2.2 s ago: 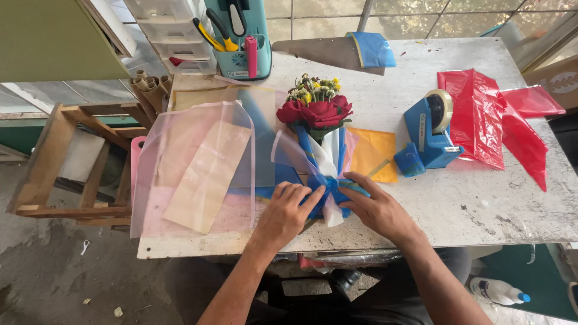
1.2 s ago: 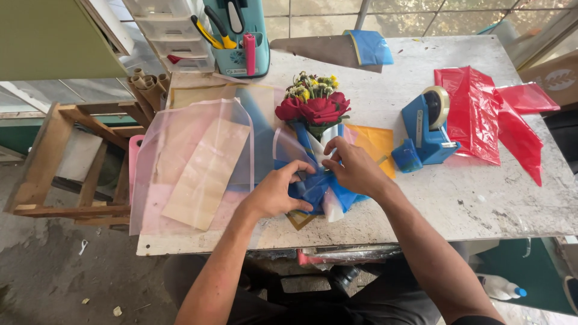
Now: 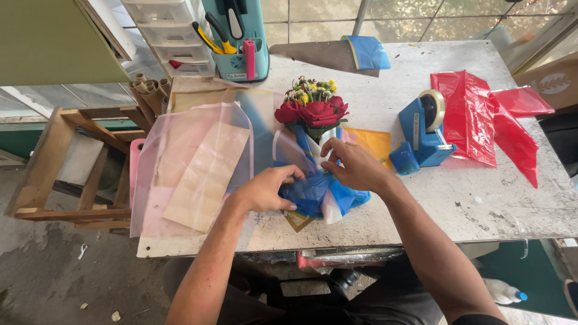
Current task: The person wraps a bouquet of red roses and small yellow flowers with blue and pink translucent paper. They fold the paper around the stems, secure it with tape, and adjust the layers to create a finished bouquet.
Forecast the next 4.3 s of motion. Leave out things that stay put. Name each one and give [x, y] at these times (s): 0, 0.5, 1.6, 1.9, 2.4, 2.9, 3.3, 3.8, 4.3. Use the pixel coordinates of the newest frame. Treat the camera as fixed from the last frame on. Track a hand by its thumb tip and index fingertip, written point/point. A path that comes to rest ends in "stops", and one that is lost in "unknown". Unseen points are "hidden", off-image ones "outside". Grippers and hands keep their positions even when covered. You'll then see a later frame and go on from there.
bouquet of red roses and yellow flowers in blue and pink wrap: [317, 143] [317, 143] [320, 140] [320, 137] [326, 134] [326, 139] [324, 141] [323, 109] [327, 84]
left hand: [295, 211]/[302, 181] [290, 209]/[297, 177] [317, 206]/[314, 203] [319, 203]/[322, 200] [335, 177]/[364, 189] [345, 181]/[356, 183] [342, 184]/[354, 188] [339, 173]/[344, 167] [327, 144]/[333, 143]
right hand: [324, 166]/[325, 155] [325, 164]/[326, 152] [334, 204]/[340, 195] [340, 197]/[357, 180] [347, 200]/[374, 198] [344, 209]/[360, 214] [336, 213]/[350, 219] [347, 201]/[353, 188] [367, 132]/[364, 122]

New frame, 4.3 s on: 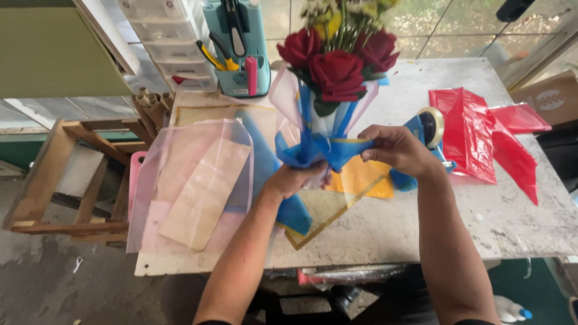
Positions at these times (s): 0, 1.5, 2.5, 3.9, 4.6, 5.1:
bouquet of red roses and yellow flowers in blue and pink wrap: [327, 107] [310, 91] [301, 95] [329, 109] [311, 104] [316, 106]
left hand: [327, 165]/[334, 164] [319, 150]/[321, 148] [306, 153]/[309, 153] [317, 173]/[317, 167] [310, 163]/[308, 159] [310, 167]/[308, 161]
right hand: [367, 154]/[364, 144] [357, 145]/[357, 147] [355, 150]/[348, 129] [360, 152]/[356, 152] [383, 127]/[377, 135] [366, 143]/[361, 140]

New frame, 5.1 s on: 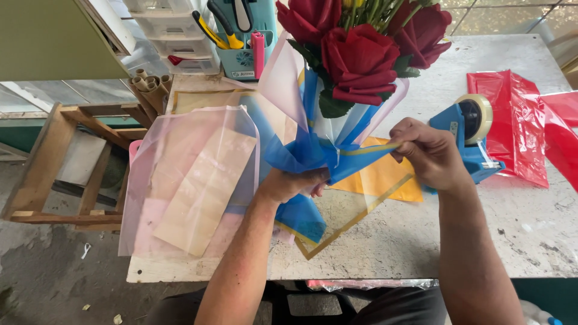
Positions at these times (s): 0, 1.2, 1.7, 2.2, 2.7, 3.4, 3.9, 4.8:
bouquet of red roses and yellow flowers in blue and pink wrap: [338, 101] [325, 94] [351, 97] [366, 88] [336, 90] [340, 87] [325, 91] [343, 81]
left hand: [328, 176]/[325, 168] [333, 160]/[331, 152] [326, 179]/[309, 124] [312, 157]/[309, 119] [297, 142]/[296, 138] [294, 153]/[296, 151] [284, 145]/[292, 150] [309, 164]/[318, 137]
right hand: [398, 148]/[392, 145] [333, 171]/[327, 147] [327, 181]/[318, 164] [346, 158]/[340, 154] [350, 165]/[339, 164] [351, 165]/[339, 161] [348, 171]/[339, 168] [351, 163]/[343, 159]

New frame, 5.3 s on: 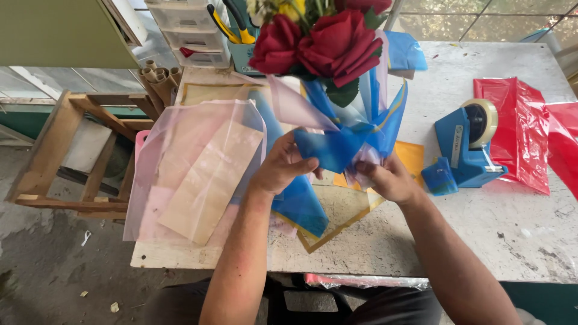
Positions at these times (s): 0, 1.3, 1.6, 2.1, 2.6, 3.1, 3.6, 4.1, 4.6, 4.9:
bouquet of red roses and yellow flowers in blue and pink wrap: [343, 90] [327, 101] [329, 100] [342, 89] [372, 72] [377, 87] [377, 85] [363, 83] [357, 79] [363, 85]
left hand: [316, 163]/[318, 146] [314, 181]/[321, 161] [314, 175]/[317, 156] [315, 167]/[303, 167] [336, 143]/[341, 138] [326, 137]/[342, 135] [335, 148]/[345, 132] [341, 146]/[335, 130] [341, 148]/[336, 137] [345, 149]/[341, 136]
right hand: [362, 167]/[353, 164] [376, 173]/[360, 171] [376, 174]/[360, 170] [374, 169]/[360, 170] [361, 156]/[350, 146] [346, 157]/[338, 150] [343, 158]/[333, 149] [357, 145]/[356, 125] [374, 146]/[373, 105] [372, 132]/[387, 112]

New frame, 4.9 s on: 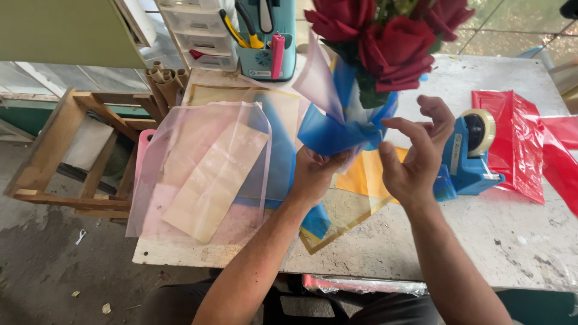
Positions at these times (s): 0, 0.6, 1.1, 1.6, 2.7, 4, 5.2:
bouquet of red roses and yellow flowers in blue and pink wrap: [368, 92] [360, 88] [353, 79] [331, 74] [347, 66] [341, 85] [290, 74]
small blue paper-covered cup base: [443, 185] [443, 185] [443, 185] [443, 185] [443, 185] [445, 190] [357, 160]
left hand: [349, 153]/[345, 140] [346, 152]/[342, 140] [337, 144]/[335, 132] [325, 140]/[322, 128] [333, 143]/[334, 137] [339, 150]/[338, 144] [319, 132]/[308, 121]
right hand: [377, 137]/[392, 118] [356, 108]/[396, 90] [357, 118]/[346, 116] [327, 143]/[319, 139] [336, 139]/[327, 131] [456, 205]/[452, 184] [362, 170]/[352, 148]

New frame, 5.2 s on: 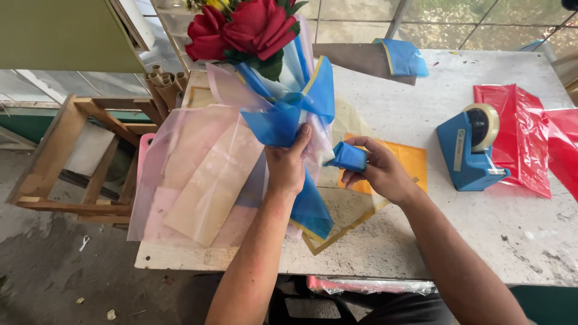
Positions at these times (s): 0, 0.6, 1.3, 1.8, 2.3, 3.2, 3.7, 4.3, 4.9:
bouquet of red roses and yellow flowers in blue and pink wrap: [275, 74] [269, 80] [286, 80] [317, 84] [341, 95] [362, 108] [359, 105] [356, 111] [327, 87]
small blue paper-covered cup base: [349, 157] [342, 159] [330, 162] [333, 170] [341, 178] [345, 185] [344, 184] [340, 183] [337, 182]
left hand: [308, 130]/[296, 120] [305, 131]/[293, 119] [316, 135]/[305, 125] [330, 142]/[325, 132] [341, 151]/[340, 146] [353, 163]/[351, 150] [353, 166]/[346, 151] [343, 166]/[340, 155] [332, 148]/[329, 142]
right hand: [353, 168]/[342, 145] [347, 172]/[337, 145] [324, 177]/[314, 167] [321, 180]/[320, 176] [328, 174]/[325, 177] [336, 176]/[335, 169] [337, 176]/[331, 172] [330, 178]/[326, 175] [326, 183]/[314, 172]

